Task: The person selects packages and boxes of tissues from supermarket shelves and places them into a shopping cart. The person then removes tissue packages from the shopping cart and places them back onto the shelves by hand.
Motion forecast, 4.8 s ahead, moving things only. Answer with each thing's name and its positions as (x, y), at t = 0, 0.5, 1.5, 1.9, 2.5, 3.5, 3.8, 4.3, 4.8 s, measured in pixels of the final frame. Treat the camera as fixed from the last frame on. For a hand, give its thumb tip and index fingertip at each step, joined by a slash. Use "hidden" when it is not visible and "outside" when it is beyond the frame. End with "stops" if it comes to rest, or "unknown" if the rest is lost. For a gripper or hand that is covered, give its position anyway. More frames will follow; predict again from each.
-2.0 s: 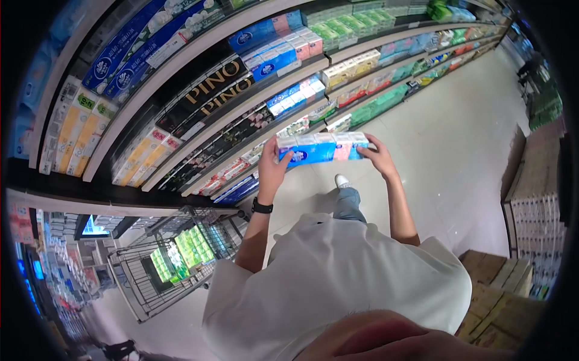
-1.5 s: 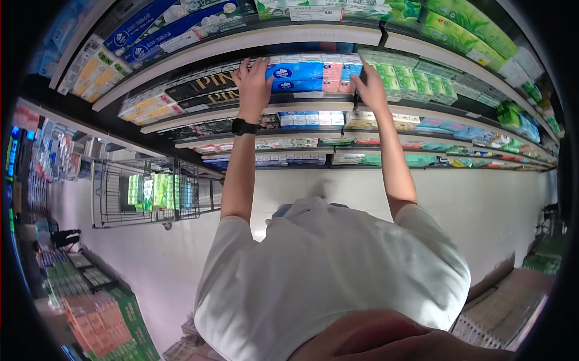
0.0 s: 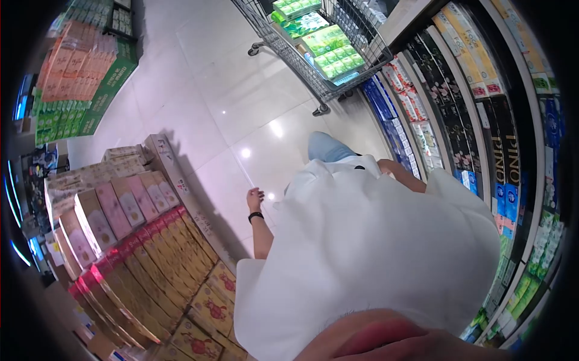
green pocket tissue multipack: (297, 5) (297, 5) outside outside (309, 71) (393, 234) (403, 254) (422, 280) (502, 276)
left hand: (257, 189)/(258, 187) (241, 136)/(241, 138) outside outside (299, 38)/(314, 41) (415, 212)/(410, 213) (427, 243)/(423, 240) (434, 276)/(432, 271) (502, 270)/(512, 267)
right hand: (376, 172)/(374, 172) (365, 78)/(365, 80) outside/(290, 3) outside (302, 92)/(317, 99) (390, 265)/(383, 257) (393, 279)/(385, 273) (419, 299)/(414, 291) (492, 287)/(497, 288)

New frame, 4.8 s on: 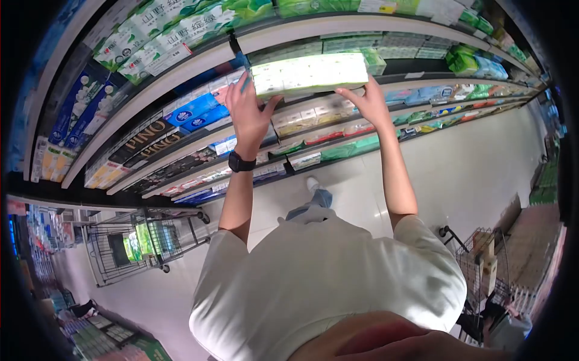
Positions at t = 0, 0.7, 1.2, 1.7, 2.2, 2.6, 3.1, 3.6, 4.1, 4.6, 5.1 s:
green pocket tissue multipack: (309, 75) (293, 72) stops
green pocket tissue multipack: (149, 238) (149, 238) (149, 238) (149, 238) (149, 238) (149, 238) (151, 239) (157, 240) (132, 243) (212, 315) (232, 328)
left hand: (277, 95)/(259, 72) (270, 73)/(245, 63) (289, 217)/(276, 207) (303, 286)/(306, 285) (228, 327)/(229, 324) (146, 282)/(147, 279) (149, 251)/(152, 251) (147, 248)/(153, 245) (122, 249)/(125, 245) (193, 311)/(197, 297) (221, 324)/(225, 314)
right hand: (340, 91)/(351, 67) (316, 69)/(326, 52) (345, 125)/(345, 116) (274, 213)/(269, 212) (184, 275)/(184, 275) (153, 254)/(153, 254) (142, 235)/(141, 230) (148, 233)/(152, 222) (125, 253)/(131, 242) (208, 333)/(217, 329) (232, 351)/(235, 341)

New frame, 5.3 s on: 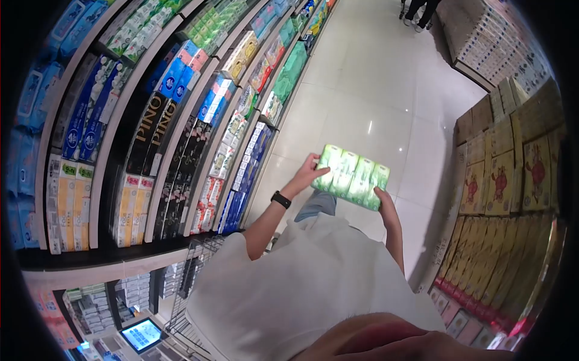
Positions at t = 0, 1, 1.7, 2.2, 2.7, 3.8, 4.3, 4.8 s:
green pocket tissue multipack: (351, 177) (320, 68) outside outside outside (234, 0) stops
left hand: (327, 168)/(322, 160) (297, 68)/(299, 74) outside (231, 3)/outside (240, 1)/outside (385, 101)/(385, 103) (391, 175)/(389, 175) (381, 197)/(380, 195)
right hand: (376, 187)/(372, 185) (335, 54)/(334, 67) outside outside outside (351, 57)/(352, 58) (272, 155)/(270, 155) (387, 203)/(387, 199)

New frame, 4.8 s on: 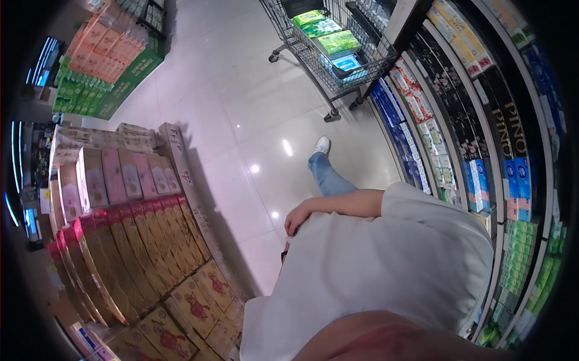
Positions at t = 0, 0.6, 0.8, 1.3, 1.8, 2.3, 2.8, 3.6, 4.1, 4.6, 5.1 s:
light green tea-print tissue pack: (338, 42) (338, 42) (338, 42) (343, 42) (343, 37) (298, 31) (210, 137) (295, 201) (354, 236) (401, 327) (422, 309)
left hand: (293, 226)/(295, 226) (248, 75)/(250, 77) (289, 16)/(292, 17) (338, 43)/(338, 51) (333, 36)/(337, 48) (289, 18)/(300, 21) (207, 113)/(227, 113) (283, 177)/(311, 174) (371, 219)/(364, 213) (416, 323)/(419, 318) (435, 304)/(431, 300)
right hand: (290, 232)/(292, 234) (375, 59)/(374, 65) (356, 57)/(356, 63) (335, 49)/(339, 60) (335, 32)/(342, 46) (280, 41)/(297, 44) (199, 147)/(212, 164) (278, 211)/(289, 211) (345, 262)/(341, 254) (386, 341)/(385, 330) (415, 324)/(409, 317)

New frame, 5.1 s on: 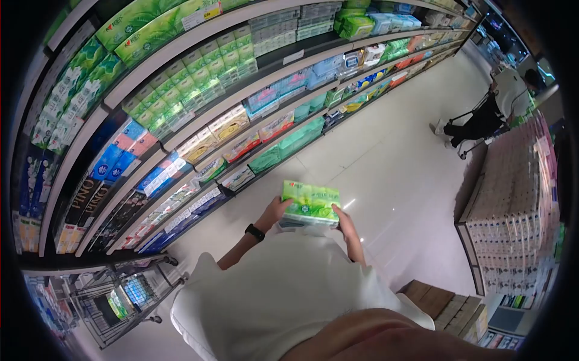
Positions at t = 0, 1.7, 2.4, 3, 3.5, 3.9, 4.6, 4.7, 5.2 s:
light green tea-print tissue pack: (310, 203) (276, 41) stops
metal shopping cart: (118, 302) (118, 302) (118, 302) (118, 302) (118, 302) (117, 299) (146, 313) (153, 313) (187, 293)
left hand: (291, 200)/(291, 200) (356, 249)/(354, 247) (314, 304)/(314, 301) (260, 325)/(263, 324) (140, 330)/(135, 329) (137, 315)/(134, 311) (182, 324)/(176, 316) (189, 325)/(181, 318) (236, 306)/(230, 308)
right hand: (334, 206)/(330, 210) (360, 169)/(359, 171) (198, 238)/(203, 239) (245, 232)/(248, 233) (128, 288)/(128, 286) (139, 310)/(135, 308) (196, 318)/(187, 311) (211, 315)/(201, 305) (258, 275)/(266, 266)

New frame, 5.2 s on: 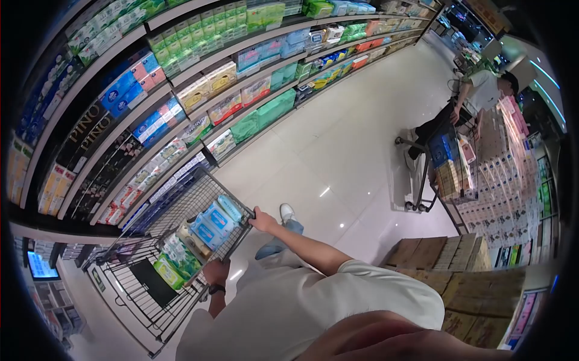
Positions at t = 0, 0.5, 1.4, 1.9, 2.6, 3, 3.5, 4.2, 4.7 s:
white and green leaf-print tissue pack: (181, 258) (181, 258) (181, 258) (215, 173) (324, 78) (433, 96) (436, 94) (368, 1) outside
metal shopping cart: (172, 257) (212, 204) (234, 167) (212, 175) stops
left hand: (228, 260)/(221, 265) (268, 203)/(259, 208) (284, 169)/(277, 174) (224, 185)/(211, 203) (256, 137)/(261, 142) (403, 101)/(402, 93) (422, 94)/(420, 67) (360, 14)/outside (325, 6)/outside
right hand: (249, 221)/(256, 213) (291, 172)/(294, 173) (307, 134)/(307, 123) (218, 172)/(225, 173) (330, 95)/(319, 101) (432, 110)/(420, 106) (443, 111)/(446, 101) (373, 14)/outside outside

